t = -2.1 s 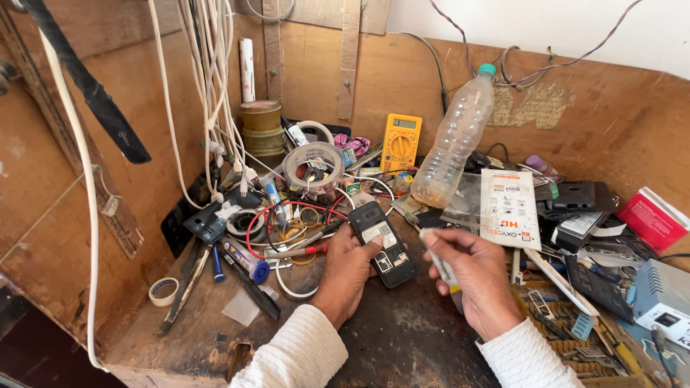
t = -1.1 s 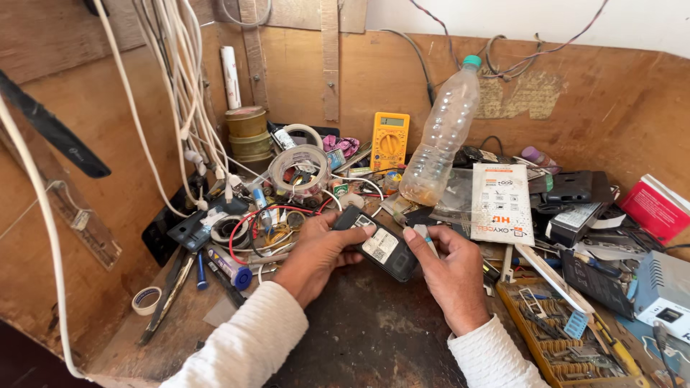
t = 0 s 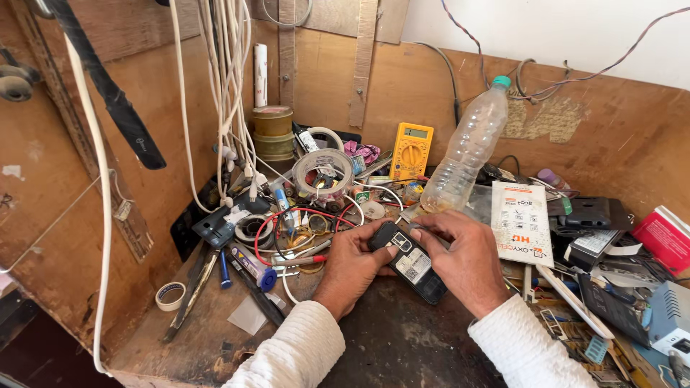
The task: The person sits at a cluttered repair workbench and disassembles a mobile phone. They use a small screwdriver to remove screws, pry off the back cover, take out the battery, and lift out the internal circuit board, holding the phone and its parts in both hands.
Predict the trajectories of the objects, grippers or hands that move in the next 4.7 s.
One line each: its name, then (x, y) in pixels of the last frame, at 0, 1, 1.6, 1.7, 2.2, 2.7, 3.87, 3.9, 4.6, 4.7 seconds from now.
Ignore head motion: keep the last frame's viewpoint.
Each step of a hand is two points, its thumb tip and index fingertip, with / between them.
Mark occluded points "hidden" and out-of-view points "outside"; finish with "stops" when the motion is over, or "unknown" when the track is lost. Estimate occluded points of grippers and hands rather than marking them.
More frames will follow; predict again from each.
thin metal pry blade with yellow label: (418, 228) (407, 225) (427, 246) (414, 230) (404, 225) (437, 252) hidden hidden (439, 255) (421, 240)
left hand: (396, 251)/(397, 223) (397, 249)/(397, 224) (395, 250)/(397, 223) (396, 250)/(399, 223) (394, 252)/(395, 223) (393, 251)/(396, 222) (391, 249)/(383, 227) (391, 249)/(383, 227) (392, 248)/(388, 230) (393, 247)/(393, 232)
right hand: (418, 233)/(420, 221) (413, 242)/(411, 231) (412, 234)/(411, 232) (408, 230)/(409, 225) (405, 226)/(404, 220) (404, 227)/(405, 227) (401, 227)/(400, 222) (401, 226)/(401, 222) (410, 230)/(407, 225) (412, 236)/(412, 229)

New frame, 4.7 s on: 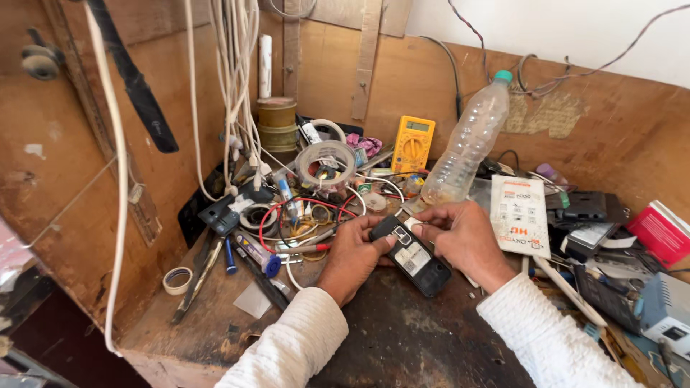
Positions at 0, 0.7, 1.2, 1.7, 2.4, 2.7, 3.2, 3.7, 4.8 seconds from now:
thin metal pry blade with yellow label: (423, 232) (440, 252) (449, 255) (414, 217) (412, 224) (412, 226) (404, 215) hidden (415, 221)
right hand: (414, 227)/(414, 221) (422, 240)/(421, 238) (424, 241)/(422, 237) (415, 223)/(415, 214) (405, 222)/(401, 213) (402, 218)/(400, 215) (404, 216)/(406, 208) (403, 221)/(399, 214) (420, 240)/(419, 236)

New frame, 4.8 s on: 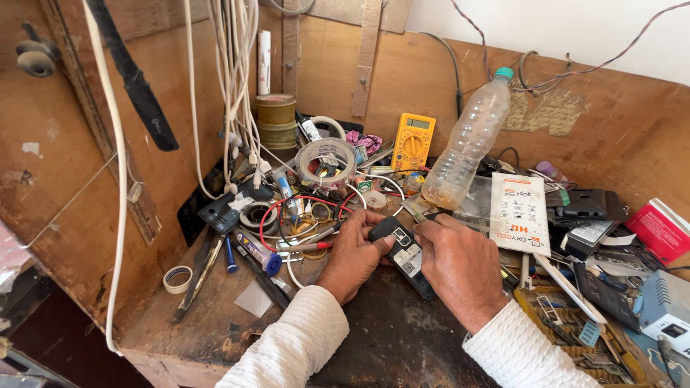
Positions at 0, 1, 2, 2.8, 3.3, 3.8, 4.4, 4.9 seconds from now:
black mobile phone: (404, 257) (399, 250) (387, 229) (387, 232) (389, 233) stops
thin metal pry blade with yellow label: (416, 219) (436, 256) (425, 245) (426, 255) (422, 243) (420, 244) (446, 275) (445, 276)
left hand: (392, 241)/(387, 225) (384, 226)/(381, 213) (398, 247)/(392, 224) (397, 248)/(392, 222) (398, 250)/(394, 227) (400, 250)/(394, 225) (400, 250)/(397, 224) (398, 245)/(394, 219)
right hand: (421, 238)/(420, 235) (428, 262)/(432, 257) (423, 245)/(426, 236) (423, 248)/(422, 245) (422, 248)/(424, 237) (420, 251)/(422, 239) (427, 248)/(424, 248) (431, 245)/(427, 247)

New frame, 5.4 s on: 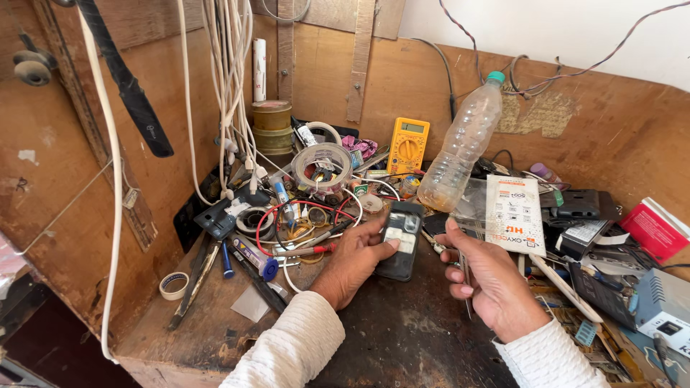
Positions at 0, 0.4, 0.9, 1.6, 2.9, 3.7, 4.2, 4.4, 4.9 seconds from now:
black mobile phone: (400, 240) (418, 241) (394, 245) (390, 246) stops
thin metal pry blade with yellow label: (464, 267) (465, 276) (452, 280) (438, 253) (423, 255) (441, 281) (431, 257) (418, 244) (408, 226)
left hand: (398, 244)/(403, 219) (394, 229)/(398, 220) (390, 243)/(382, 220) (392, 249)/(383, 218) (390, 250)/(379, 216) (388, 244)/(383, 223) (392, 251)/(379, 212) stops
right hand: (454, 225)/(441, 244) (453, 237)/(453, 250) (424, 254)/(424, 265) (433, 247)/(427, 241) (419, 251)/(419, 248) (427, 251)/(418, 249) (420, 239)/(418, 238) (414, 239)/(413, 234) (411, 238)/(411, 229)

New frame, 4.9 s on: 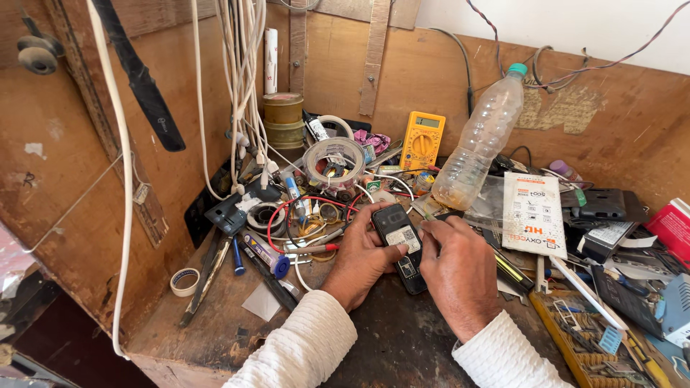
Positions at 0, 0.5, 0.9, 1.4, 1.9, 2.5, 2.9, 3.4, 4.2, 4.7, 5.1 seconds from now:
black mobile phone: (402, 247) (406, 248) (406, 248) (401, 247) (407, 251) (400, 240) (398, 238) (397, 240) (397, 239) (395, 234) (431, 241)
thin metal pry blade with yellow label: (423, 224) (448, 259) (437, 243) (423, 217) (448, 257) (457, 271) (440, 256) (440, 255) (461, 285) (460, 269) (510, 279)
left hand: (406, 249)/(392, 207) (404, 248)/(390, 206) (405, 249)/(393, 207) (405, 249)/(393, 207) (405, 251)/(395, 210) (398, 239)/(384, 208) (396, 235)/(392, 212) (395, 235)/(391, 212) (395, 235)/(392, 211) (394, 228)/(390, 212) (397, 215)/(387, 203)
right hand: (426, 236)/(425, 227) (431, 233)/(428, 233) (426, 229)/(422, 228) (422, 231)/(422, 223) (429, 233)/(426, 230) (439, 249)/(436, 246) (438, 255)/(441, 251) (442, 258)/(442, 247) (442, 260)/(435, 256) (432, 255)/(437, 270) (473, 240)/(481, 251)

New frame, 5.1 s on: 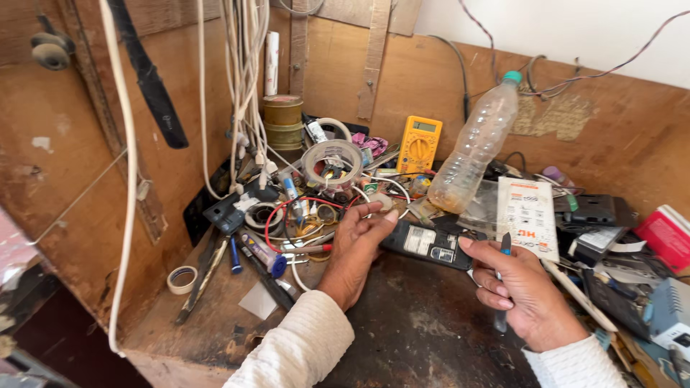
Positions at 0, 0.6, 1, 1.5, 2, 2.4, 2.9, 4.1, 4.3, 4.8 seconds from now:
black mobile phone: (427, 244) (427, 242) (402, 225) (402, 248) (410, 257) (410, 257) (408, 258) (408, 250) (407, 250) (403, 255)
thin metal pry blade with yellow label: (503, 282) (497, 282) (471, 292) (459, 282) (432, 231) (422, 223) (418, 221) (453, 260) (461, 261) (492, 257)
black phone back cover: hidden hidden hidden hidden hidden hidden hidden (413, 243) (414, 242) (434, 224)
left hand: (393, 217)/(384, 206) (435, 272)/(419, 224) (421, 256)/(387, 206) (400, 242)/(388, 210) (404, 252)/(400, 214) (406, 253)/(402, 211) (405, 254)/(400, 212) (390, 220)/(401, 211) (398, 233)/(399, 204) (393, 239)/(393, 212)
right hand: (468, 243)/(475, 254) (473, 237)/(458, 250) (468, 221)/(432, 262) (446, 251)/(430, 254) (431, 229)/(433, 220) (425, 225)/(427, 216) (422, 226)/(423, 215) (403, 270)/(426, 276) (412, 266)/(429, 278) (435, 254)/(457, 262)

